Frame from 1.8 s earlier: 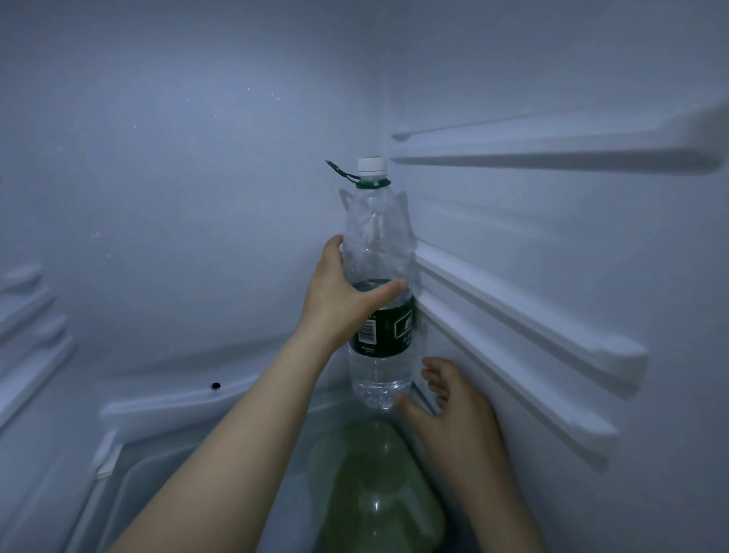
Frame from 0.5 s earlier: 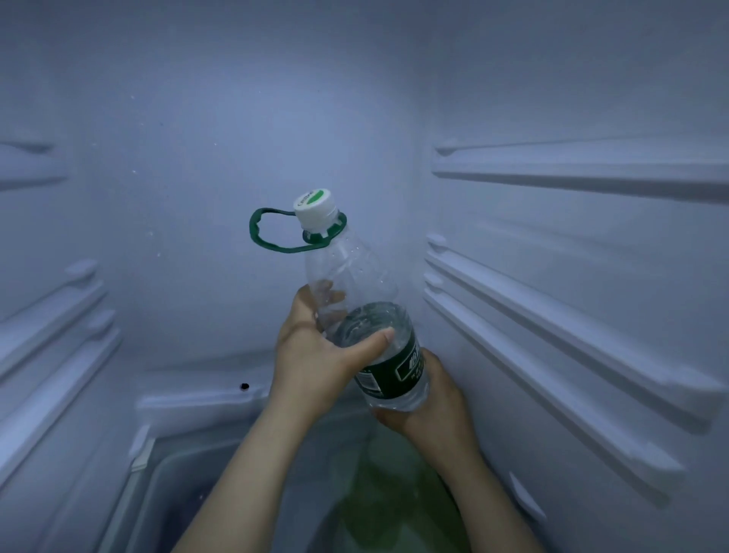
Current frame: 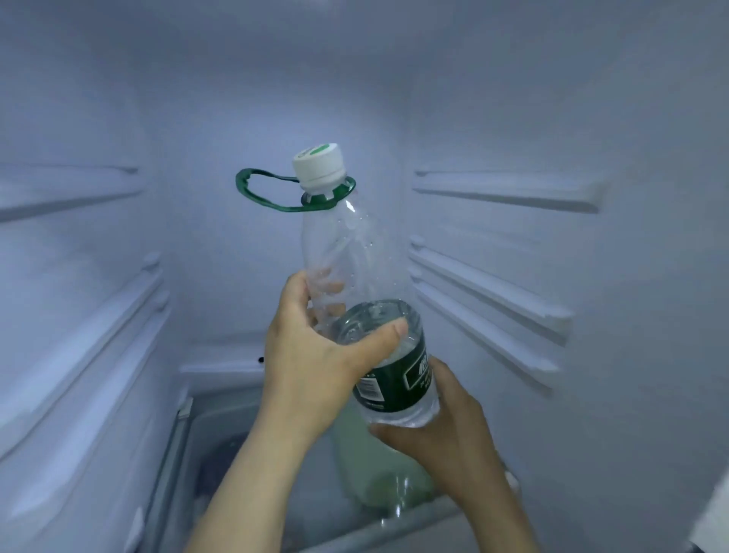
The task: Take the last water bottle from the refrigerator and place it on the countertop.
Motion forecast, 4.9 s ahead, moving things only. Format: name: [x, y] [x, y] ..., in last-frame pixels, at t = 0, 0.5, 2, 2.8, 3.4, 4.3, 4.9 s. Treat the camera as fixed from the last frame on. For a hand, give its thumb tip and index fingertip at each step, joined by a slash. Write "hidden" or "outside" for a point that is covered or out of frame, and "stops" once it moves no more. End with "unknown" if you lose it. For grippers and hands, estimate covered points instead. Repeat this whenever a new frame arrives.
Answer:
large clear water bottle with green label and handle: [367, 296] outside hidden hidden hidden hidden hidden
right hand: [371, 431]/[394, 373] outside unknown

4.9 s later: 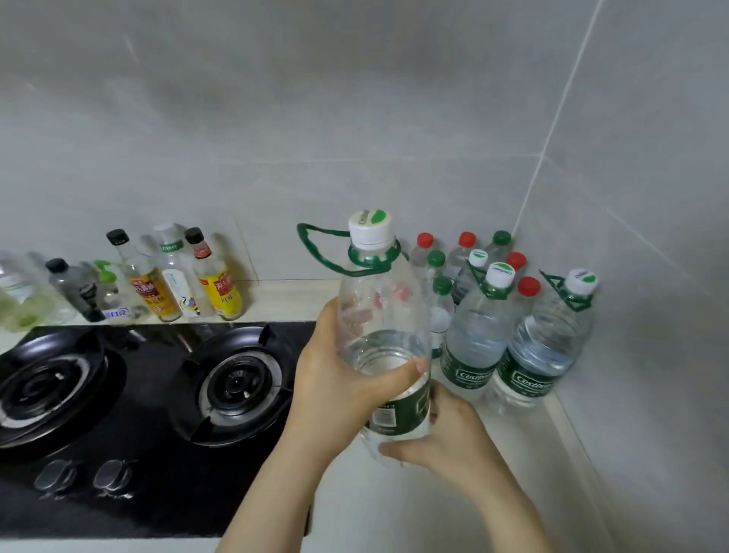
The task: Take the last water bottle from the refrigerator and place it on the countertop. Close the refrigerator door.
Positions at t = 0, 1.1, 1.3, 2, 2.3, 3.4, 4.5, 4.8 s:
large clear water bottle with green label and handle: [385, 337] [405, 329] [408, 334] [411, 335] [413, 342] [413, 342] hidden hidden
left hand: [425, 371]/[379, 301] [423, 352]/[406, 311] [423, 356]/[406, 310] [429, 356]/[408, 307] [406, 365]/[373, 324] outside unknown
right hand: [381, 457]/[398, 399] [396, 397]/[410, 357] [397, 398]/[413, 360] [411, 397]/[424, 377] [426, 401]/[434, 383] outside unknown

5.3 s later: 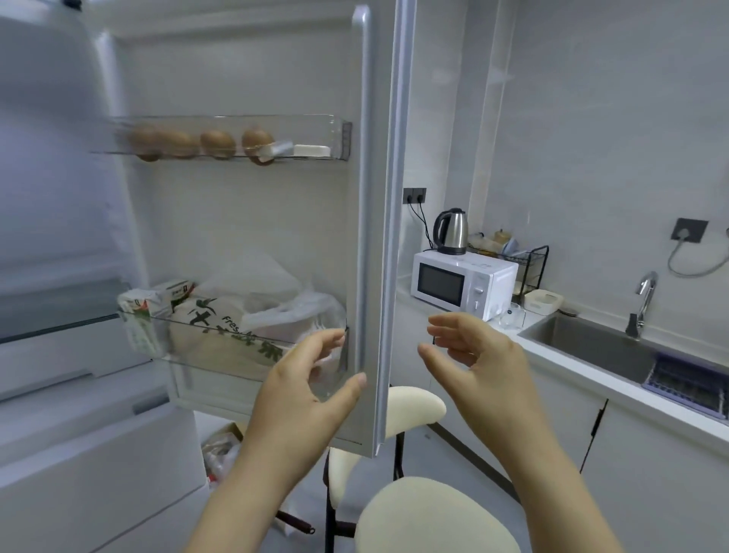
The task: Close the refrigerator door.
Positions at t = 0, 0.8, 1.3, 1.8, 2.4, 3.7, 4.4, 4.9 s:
white refrigerator door: [256, 217] [289, 219] [302, 241] [240, 258] outside outside outside outside
left hand: [362, 376]/[353, 332] [349, 353]/[336, 328] [321, 370]/[312, 353] [186, 432]/[185, 429] outside outside outside outside
right hand: [419, 347]/[422, 318] [395, 291]/[409, 257] [378, 301]/[379, 276] [296, 361]/[303, 345] outside outside outside outside

